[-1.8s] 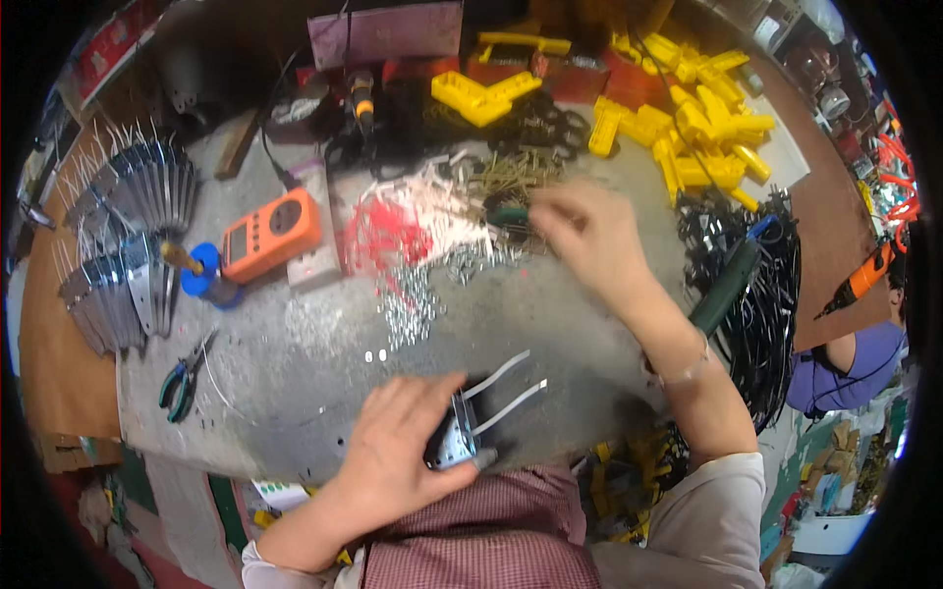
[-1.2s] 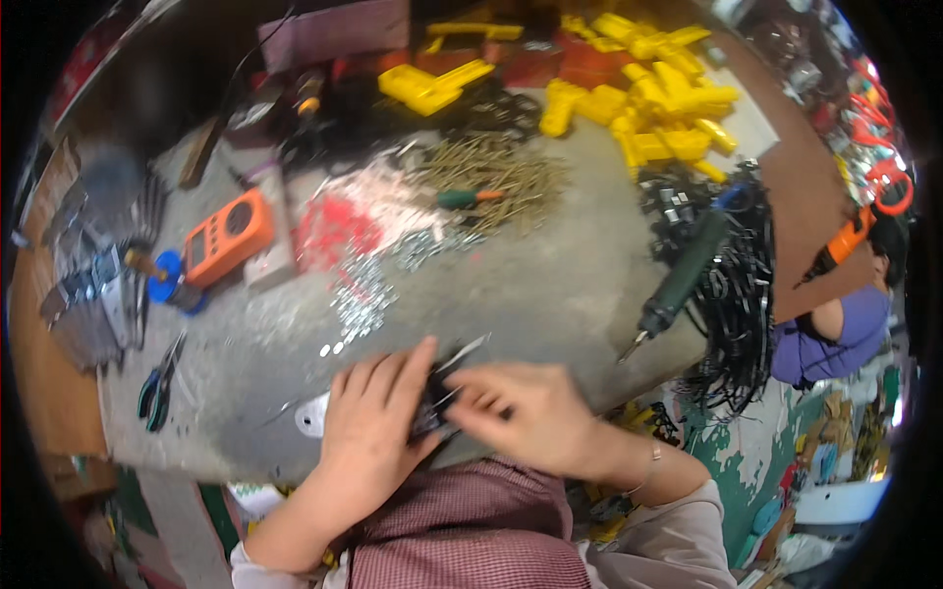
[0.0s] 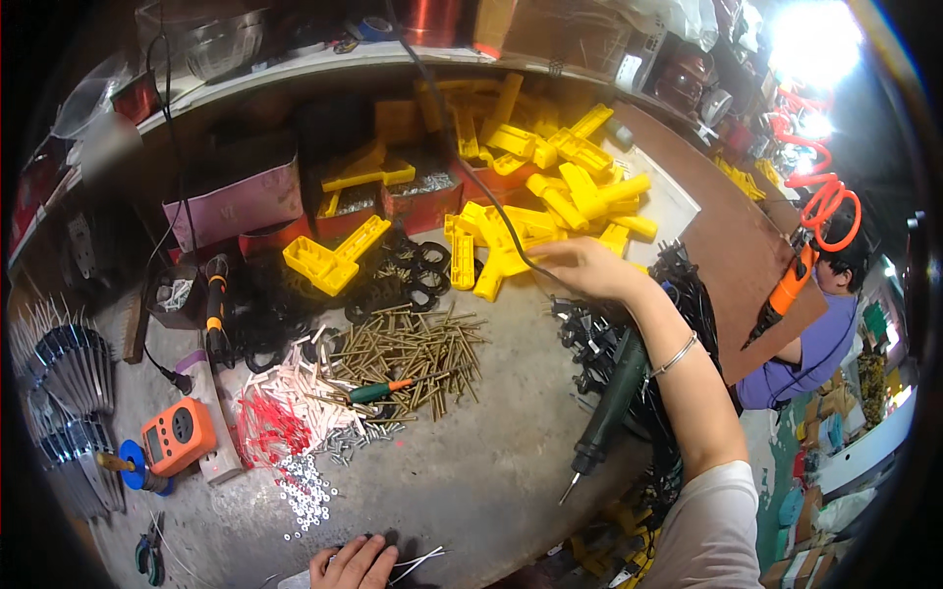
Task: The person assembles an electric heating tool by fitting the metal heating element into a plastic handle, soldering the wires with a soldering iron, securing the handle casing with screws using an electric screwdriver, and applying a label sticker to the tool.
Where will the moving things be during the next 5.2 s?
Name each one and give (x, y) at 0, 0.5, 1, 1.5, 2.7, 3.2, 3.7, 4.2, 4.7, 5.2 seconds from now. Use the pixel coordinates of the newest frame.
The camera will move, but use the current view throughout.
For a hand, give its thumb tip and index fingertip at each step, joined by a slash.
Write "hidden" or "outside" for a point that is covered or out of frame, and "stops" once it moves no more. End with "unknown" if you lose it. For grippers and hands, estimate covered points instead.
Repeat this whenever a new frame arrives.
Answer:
yellow plastic handle half: (586, 196) (562, 215) outside (284, 566) (297, 544) (307, 550) (334, 583) (432, 526) (422, 535) (421, 536)
long brass screw: hidden hidden hidden hidden (348, 565) (336, 539) hidden hidden hidden hidden
left hand: outside/(391, 550) outside/(393, 550) outside/(339, 581) outside/(283, 556) outside/(304, 542) (347, 587)/(285, 536) (345, 585)/(304, 564) outside/(367, 537) outside/(374, 541) outside/(374, 535)
right hand: (546, 272)/(532, 257) (587, 214)/(592, 206) outside/(436, 547) (495, 402)/(503, 397) (365, 567)/(365, 547) (360, 564)/(338, 542) outside/(339, 588) (486, 542)/(454, 523) (469, 558)/(445, 529) (459, 573)/(450, 537)

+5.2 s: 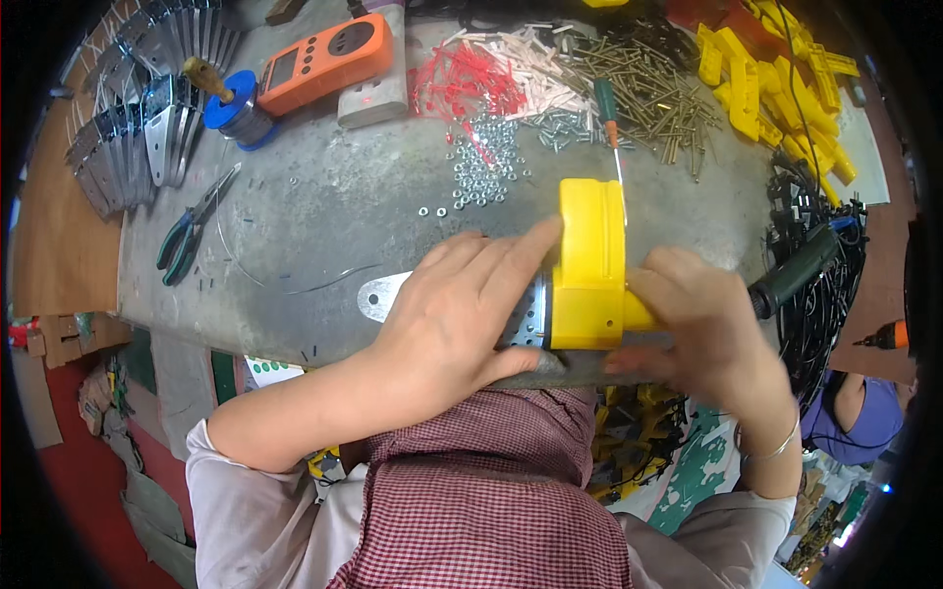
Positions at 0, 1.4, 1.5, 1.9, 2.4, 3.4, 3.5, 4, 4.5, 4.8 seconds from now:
perforated metal heating element: (479, 309) (447, 296) (443, 296) (451, 310) (458, 309) (449, 314) stops
yellow plastic handle half: (595, 280) (564, 287) stops
dark green electric screwdriver: (796, 271) (733, 299) (731, 300) (730, 310) (736, 301) (741, 311) (742, 311) (732, 360) (731, 363) (743, 350)
black insulating gasket: (548, 309) hidden hidden (512, 318) (520, 313) hidden hidden (508, 319) (515, 310) (515, 310)
left hand: (530, 363)/(557, 245) (510, 357)/(607, 261) (510, 358)/(607, 264) (419, 251)/(413, 213) (469, 321)/(467, 297) (479, 322)/(500, 295) (485, 321)/(499, 299) (517, 363)/(506, 269) (426, 250)/(431, 229) (442, 228)/(440, 217)
right hand: (609, 352)/(634, 294) (824, 287)/(797, 243) (823, 288)/(794, 244) (811, 292)/(784, 250) (806, 285)/(785, 245) (813, 271)/(782, 246) (816, 272)/(784, 247) (819, 343)/(798, 308) (810, 352)/(791, 311) (812, 349)/(796, 306)

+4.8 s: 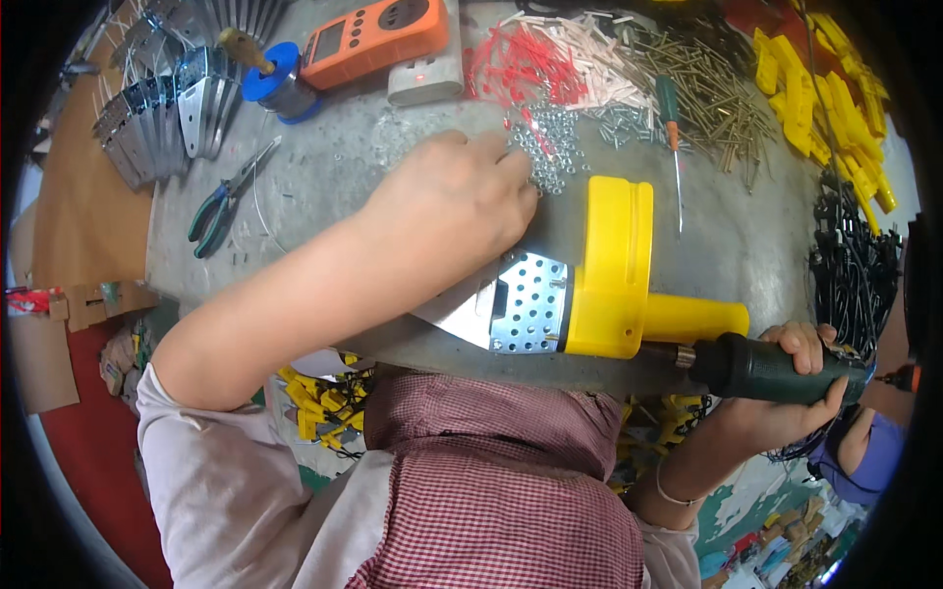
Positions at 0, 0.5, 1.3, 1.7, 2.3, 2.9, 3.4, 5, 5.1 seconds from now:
perforated metal heating element: (497, 303) (481, 286) (493, 281) (486, 280) (408, 277) (483, 274) (411, 270) (407, 292) (407, 292)
yellow plastic handle half: (619, 287) (619, 287) (619, 287) (603, 293) (516, 329) (550, 288) (483, 265) (530, 285) (530, 285)
dark green electric screwdriver: (774, 371) (769, 368) (767, 377) (774, 384) (824, 291) stops
black power cord with plug: hidden hidden hidden hidden hidden hidden (866, 323) (731, 281) (726, 283)
black insulating gasket: (567, 309) (563, 311) (568, 308) hidden hidden hidden hidden (458, 282) (458, 282)
left hand: (496, 217)/(494, 205) (503, 352)/(502, 339) (519, 352)/(542, 336) (504, 355)/(509, 342) (400, 253)/(413, 218) (454, 320)/(475, 230) (397, 291)/(399, 223) (559, 399)/(598, 383) (556, 404)/(595, 386)
right hand: (839, 383)/(831, 337) (838, 380)/(827, 334) (841, 383)/(825, 348) (835, 402)/(822, 365) (869, 332)/(877, 338) (870, 309)/(878, 311) (873, 298)/(873, 311) (622, 418)/(633, 384) (627, 417)/(637, 389)

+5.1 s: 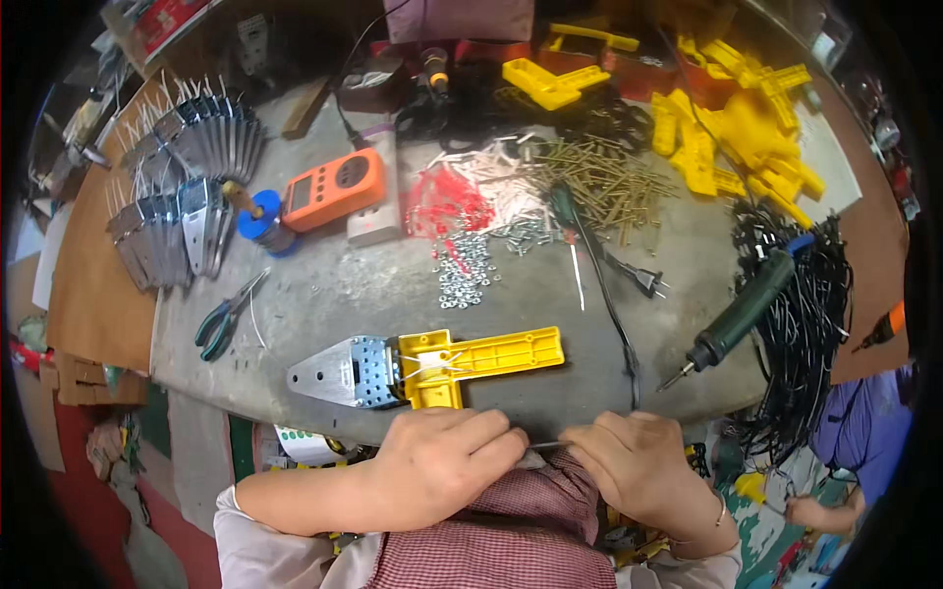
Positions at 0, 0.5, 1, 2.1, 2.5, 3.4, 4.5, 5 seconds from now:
black power cord with plug: (622, 336) (564, 287) (653, 300) (670, 320) (671, 313) (684, 291) (678, 307) (672, 308)
white insulating sleeve: hidden hidden hidden (471, 363) (473, 357) hidden (528, 398) (509, 408)
left hand: (496, 457)/(520, 437) (478, 224)/(480, 213) (470, 227)/(473, 209) (480, 377)/(480, 356) (484, 373)/(480, 349) (515, 433)/(543, 422) (486, 341)/(490, 326) (474, 360)/(490, 334)
right hand: (564, 463)/(568, 438) (582, 397)/(578, 388) (675, 267)/(683, 235) (546, 398)/(556, 383) (547, 386)/(558, 375) (553, 348)/(539, 345) (534, 383)/(523, 402) (515, 395)/(508, 408)

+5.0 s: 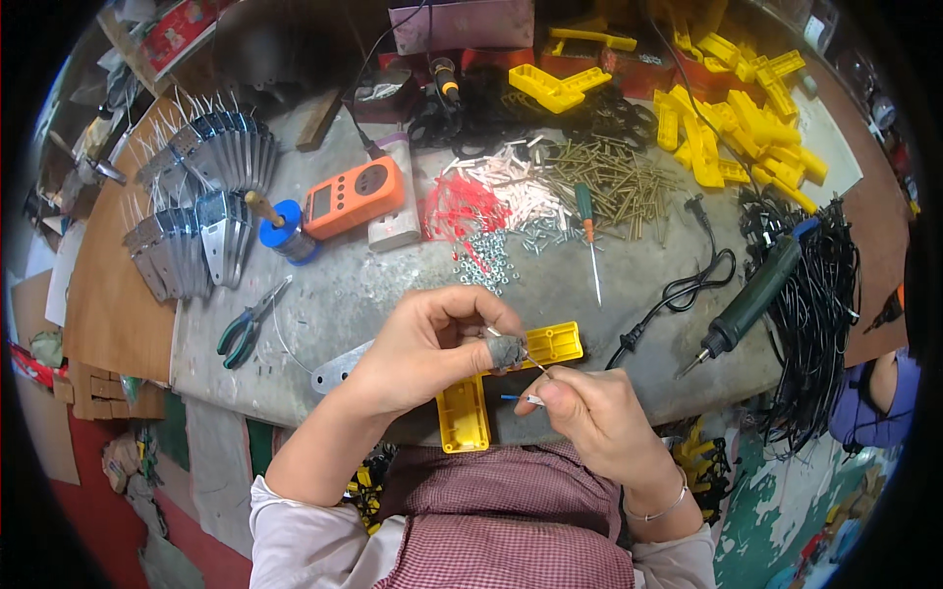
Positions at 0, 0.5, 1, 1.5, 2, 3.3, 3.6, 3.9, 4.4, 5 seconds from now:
perforated metal heating element: (346, 368) (346, 368) (346, 368) (346, 368) (380, 367) (366, 368) stops
black power cord with plug: (682, 292) (683, 294) (677, 294) (676, 298) (678, 296) (640, 304) (611, 310) (614, 316) (614, 312) (618, 309)
white insulating sleeve: (533, 399) (532, 410) (542, 385) (560, 389) hidden (583, 353) (533, 377) (490, 394) hidden hidden
white insulating sleeve: (494, 331) (500, 351) (536, 367) (566, 380) hidden hidden hidden hidden hidden hidden
thin red indicator wire: hidden (484, 347) hidden hidden hidden (480, 361) (477, 367) (474, 372) (469, 380) (463, 376)
left hand: (497, 354)/(511, 329) (512, 371)/(512, 355) (506, 377)/(527, 364) (516, 403)/(541, 371) (368, 405)/(386, 380) (450, 381)/(449, 350) (404, 372)/(421, 347) (439, 378)/(440, 358) (456, 388)/(461, 366) (451, 387)/(465, 367)
right hand: (539, 385)/(532, 399) (533, 394)/(533, 407) (550, 388)/(560, 370) (574, 406)/(593, 384) (570, 420)/(571, 421) (507, 353)/(511, 351) (492, 362)/(492, 350) (516, 399)/(496, 378) (506, 378)/(498, 365) (521, 349)/(515, 359)

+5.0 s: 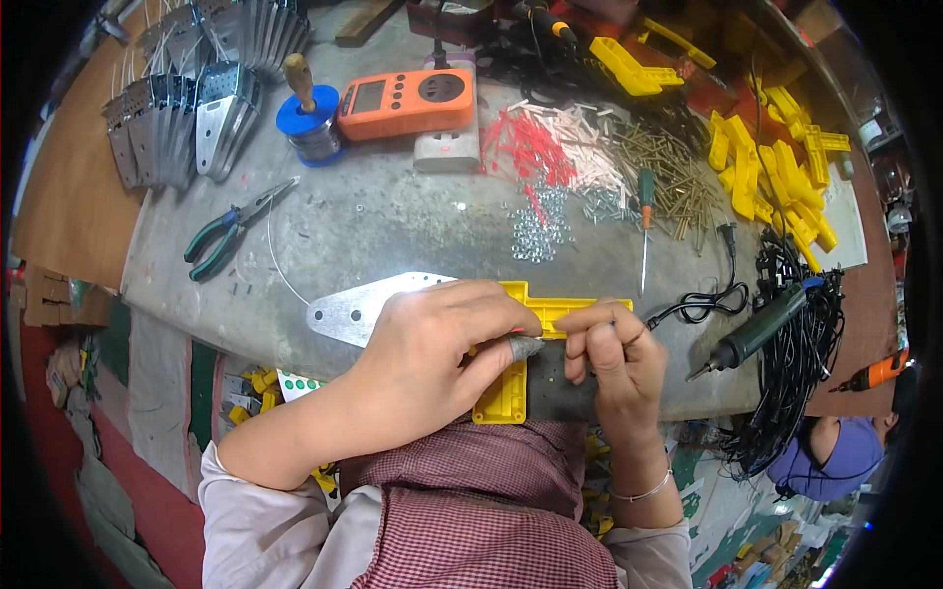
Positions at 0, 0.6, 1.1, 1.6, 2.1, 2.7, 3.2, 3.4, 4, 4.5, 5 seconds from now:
thin red indicator wire: (516, 339) (510, 333) (507, 341) hidden hidden hidden hidden (520, 372) hidden hidden hidden
left hand: (498, 348)/(522, 329) (490, 348)/(519, 329) (494, 355)/(520, 338) (504, 355)/(522, 339) (510, 366)/(527, 351) (506, 378)/(527, 369) (492, 378)/(514, 367) (488, 371)/(516, 363) (483, 345)/(507, 314) (477, 318)/(499, 298) (493, 316)/(512, 299)
right hand: (587, 321)/(570, 329) (570, 339)/(550, 297) (568, 347)/(558, 307) (549, 357)/(548, 344) (561, 349)/(560, 349) (549, 370)/(548, 367) (540, 381)/(542, 364) (550, 377)/(559, 360) (585, 384)/(587, 311) (540, 356)/(551, 346) (550, 324)/(553, 306)

